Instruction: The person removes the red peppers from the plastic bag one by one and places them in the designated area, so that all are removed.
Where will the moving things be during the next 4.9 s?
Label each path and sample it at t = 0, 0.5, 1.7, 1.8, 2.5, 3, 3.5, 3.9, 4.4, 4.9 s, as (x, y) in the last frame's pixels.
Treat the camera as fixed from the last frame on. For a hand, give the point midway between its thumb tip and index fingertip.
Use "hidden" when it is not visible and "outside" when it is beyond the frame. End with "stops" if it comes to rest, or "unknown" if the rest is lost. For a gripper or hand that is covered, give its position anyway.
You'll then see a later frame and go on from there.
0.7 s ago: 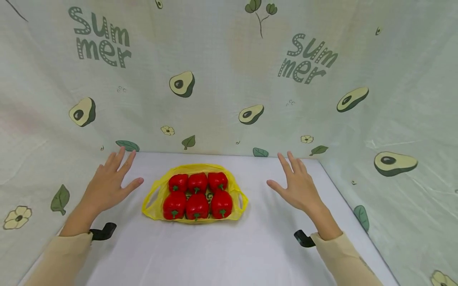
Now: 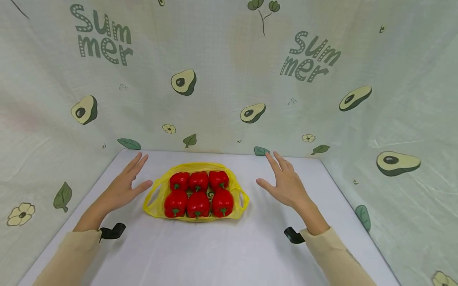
left hand: (147, 171) (153, 174) (159, 186) (160, 187) (164, 191) (162, 193) stops
right hand: (265, 168) (255, 170) (236, 181) (235, 181) (229, 189) (222, 191) (221, 195) (219, 201) stops

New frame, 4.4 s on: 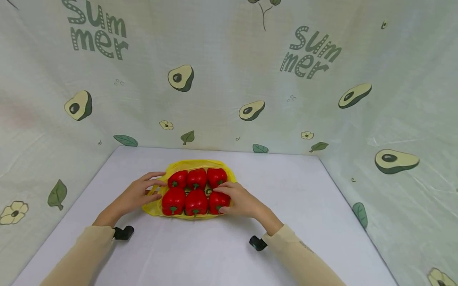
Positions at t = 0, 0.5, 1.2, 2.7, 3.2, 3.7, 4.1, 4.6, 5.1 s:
red bell pepper: (220, 202) (219, 202) (230, 185) (255, 172) stops
right hand: (217, 203) (217, 202) (229, 184) (255, 171) (253, 171) (255, 171) (257, 167) (235, 169) (212, 186)

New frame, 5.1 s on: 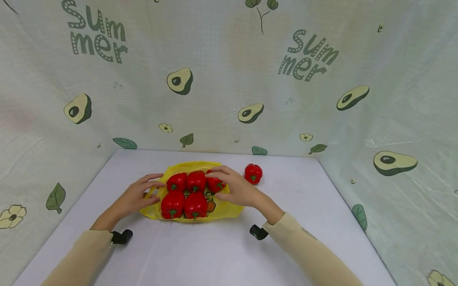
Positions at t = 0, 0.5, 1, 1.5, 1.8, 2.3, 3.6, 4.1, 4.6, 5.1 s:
red bell pepper: (195, 206) (195, 206) (195, 207) (199, 205) (211, 194) (244, 172) (281, 173) (279, 177) stops
right hand: (211, 188) (195, 206) (192, 211) (196, 205) (209, 194) (243, 172) (282, 172) (280, 176) (280, 176) (259, 166)

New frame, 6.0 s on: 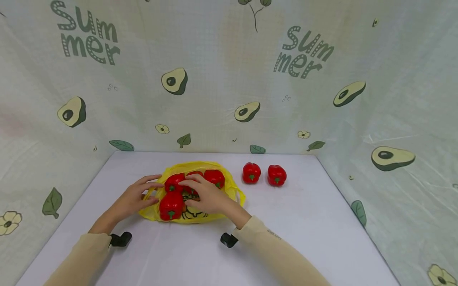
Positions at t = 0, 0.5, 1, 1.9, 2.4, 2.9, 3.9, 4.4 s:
red bell pepper: (171, 207) (171, 207) (171, 207) (174, 205) (201, 189) (250, 168) (300, 166) (305, 172)
right hand: (181, 195) (170, 204) (166, 208) (171, 206) (199, 189) (250, 168) (303, 165) (309, 171)

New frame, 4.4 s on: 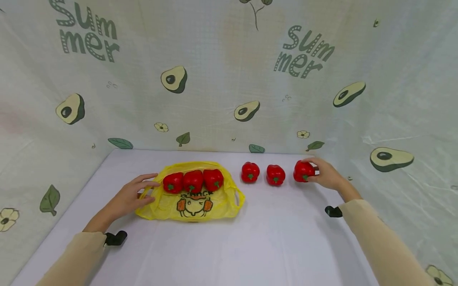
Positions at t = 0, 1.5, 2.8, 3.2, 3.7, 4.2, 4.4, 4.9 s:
right hand: (308, 171) (307, 177) (279, 158) (249, 163) (222, 175) (214, 180) stops

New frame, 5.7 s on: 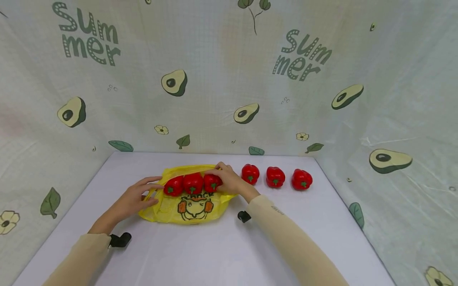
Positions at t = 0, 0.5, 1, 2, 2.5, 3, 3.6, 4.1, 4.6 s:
red bell pepper: (213, 183) (213, 183) (221, 177) (251, 184) (256, 191) (255, 198) (254, 203) stops
right hand: (210, 183) (211, 183) (219, 178) (252, 185) (256, 193) (255, 200) (254, 206) stops

